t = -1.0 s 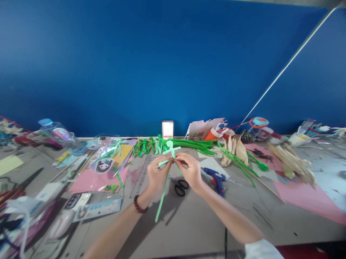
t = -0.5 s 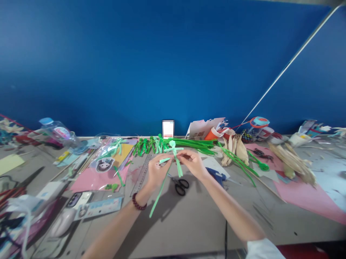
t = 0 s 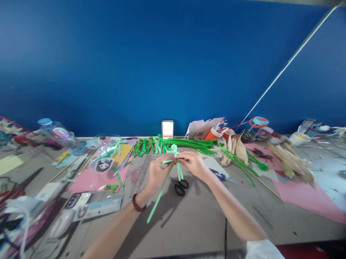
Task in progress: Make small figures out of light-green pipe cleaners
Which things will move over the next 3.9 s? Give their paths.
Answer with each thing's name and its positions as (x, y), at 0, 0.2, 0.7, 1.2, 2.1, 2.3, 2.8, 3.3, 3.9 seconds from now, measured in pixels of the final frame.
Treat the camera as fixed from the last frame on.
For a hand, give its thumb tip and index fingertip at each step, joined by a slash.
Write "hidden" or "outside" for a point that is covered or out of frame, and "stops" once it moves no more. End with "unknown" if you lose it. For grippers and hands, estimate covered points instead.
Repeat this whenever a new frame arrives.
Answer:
left hand: (174, 161)/(175, 160) (174, 161)/(175, 160) (172, 158)/(173, 150) (173, 158)/(173, 159) (174, 160)/(176, 162) (174, 161)/(176, 163) (174, 158)/(173, 157) (171, 158)/(171, 157) (172, 156)/(171, 158)
right hand: (178, 159)/(175, 159) (179, 160)/(174, 161) (179, 157)/(179, 156) (174, 161)/(174, 161) (177, 160)/(177, 160) (177, 160)/(177, 161) (178, 159)/(177, 160) (178, 157)/(179, 156) (182, 152)/(176, 151)

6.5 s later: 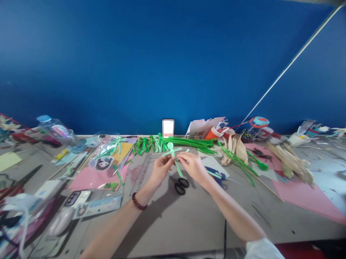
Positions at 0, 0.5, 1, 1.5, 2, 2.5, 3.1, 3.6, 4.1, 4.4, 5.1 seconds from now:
left hand: (177, 157)/(177, 161) (176, 160)/(175, 159) (174, 159)/(175, 161) (175, 159)/(175, 161) (174, 159)/(175, 160) (170, 159)/(171, 159) (170, 157)/(170, 157) (170, 154)/(171, 157) (173, 155)/(173, 157) (175, 156)/(173, 161) (175, 159)/(174, 163)
right hand: (179, 158)/(173, 158) (179, 157)/(175, 159) (179, 159)/(174, 158) (181, 159)/(174, 158) (178, 161)/(173, 161) (177, 160)/(174, 162) (178, 165)/(171, 157) (175, 160)/(170, 158) (179, 156)/(174, 155) (180, 157)/(174, 156) (177, 159)/(176, 158)

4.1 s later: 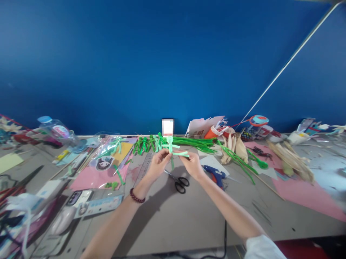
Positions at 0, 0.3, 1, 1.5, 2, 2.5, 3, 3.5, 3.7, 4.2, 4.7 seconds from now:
light-green pipe cleaner figure: (171, 150) (172, 153) (171, 154) (173, 156) (172, 154) (170, 152) (168, 151) (172, 156) (176, 161) stops
left hand: (173, 154)/(173, 156) (174, 155)/(173, 160) (174, 158)/(174, 162) (175, 159)/(170, 166) (175, 156)/(172, 164) (171, 155)/(169, 162) (171, 153)/(170, 160) (175, 159)/(174, 166) (177, 165)/(176, 171) (176, 164)/(175, 165) (176, 165)/(175, 167)
right hand: (179, 155)/(174, 154) (180, 156)/(174, 155) (177, 158)/(176, 157) (177, 161)/(177, 160) (180, 155)/(176, 156) (176, 159)/(170, 156) (175, 157)/(172, 158) (180, 155)/(179, 162) (178, 166)/(177, 169) stops

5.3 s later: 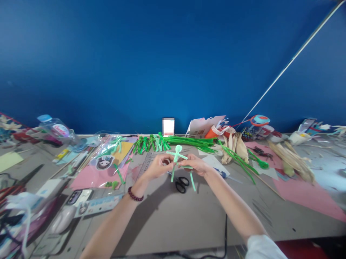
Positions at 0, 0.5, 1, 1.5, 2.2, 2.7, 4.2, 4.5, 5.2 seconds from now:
light-green pipe cleaner figure: (176, 159) (175, 158) (176, 159) (176, 157) (172, 155) (176, 154) (174, 155) (174, 154) (166, 150)
left hand: (177, 164)/(175, 166) (175, 164)/(173, 165) (177, 161)/(176, 160) (177, 161)/(176, 164) (176, 159)/(174, 162) (176, 159)/(175, 162) (175, 159)/(175, 162) (174, 157)/(174, 160) (169, 152)/(168, 157)
right hand: (178, 164)/(178, 167) (177, 164)/(178, 166) (182, 162)/(177, 162) (185, 161)/(180, 161) (178, 158)/(175, 158) (178, 159)/(177, 159) (177, 159)/(175, 159) (178, 158)/(179, 164) (174, 161)/(169, 158)

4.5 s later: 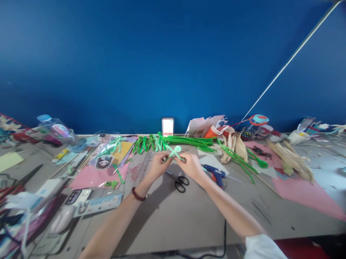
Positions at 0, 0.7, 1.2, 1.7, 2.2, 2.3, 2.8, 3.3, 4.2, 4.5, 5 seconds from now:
light-green pipe cleaner figure: (173, 154) (165, 150) (166, 150) (167, 151) (172, 155) (170, 155) (165, 150) (166, 151) (168, 156) (169, 156) (163, 151)
left hand: (173, 157)/(173, 159) (169, 151)/(167, 156) (169, 153)/(168, 159) (172, 154)/(170, 157) (172, 159)/(170, 163) (170, 157)/(168, 160) (169, 152)/(164, 158) (171, 153)/(172, 159) (176, 160)/(173, 164) (175, 161)/(172, 165) (170, 152)/(167, 157)
right hand: (177, 158)/(179, 164) (173, 160)/(169, 157) (178, 155)/(176, 155) (178, 157)/(176, 156) (180, 154)/(178, 155) (179, 155)/(177, 156) (174, 159)/(172, 159) (178, 155)/(177, 157) (179, 156)/(177, 157) (179, 156)/(177, 158) (175, 158)/(172, 160)

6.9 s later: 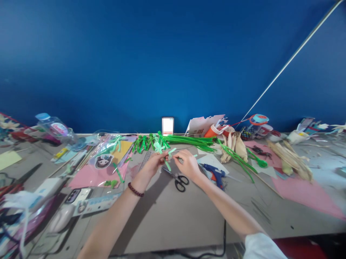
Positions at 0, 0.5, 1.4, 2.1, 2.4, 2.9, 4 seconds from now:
left hand: (170, 153)/(168, 157) (169, 151)/(170, 156) (174, 160)/(169, 164) (172, 155)/(168, 163) (176, 161)/(170, 168) (173, 162)/(173, 160) (172, 159)/(171, 163)
right hand: (176, 157)/(173, 159) (177, 154)/(177, 156) (175, 158)/(175, 161) (177, 157)/(177, 158) (177, 154)/(178, 156) (178, 153)/(177, 154) (179, 154)/(179, 156)

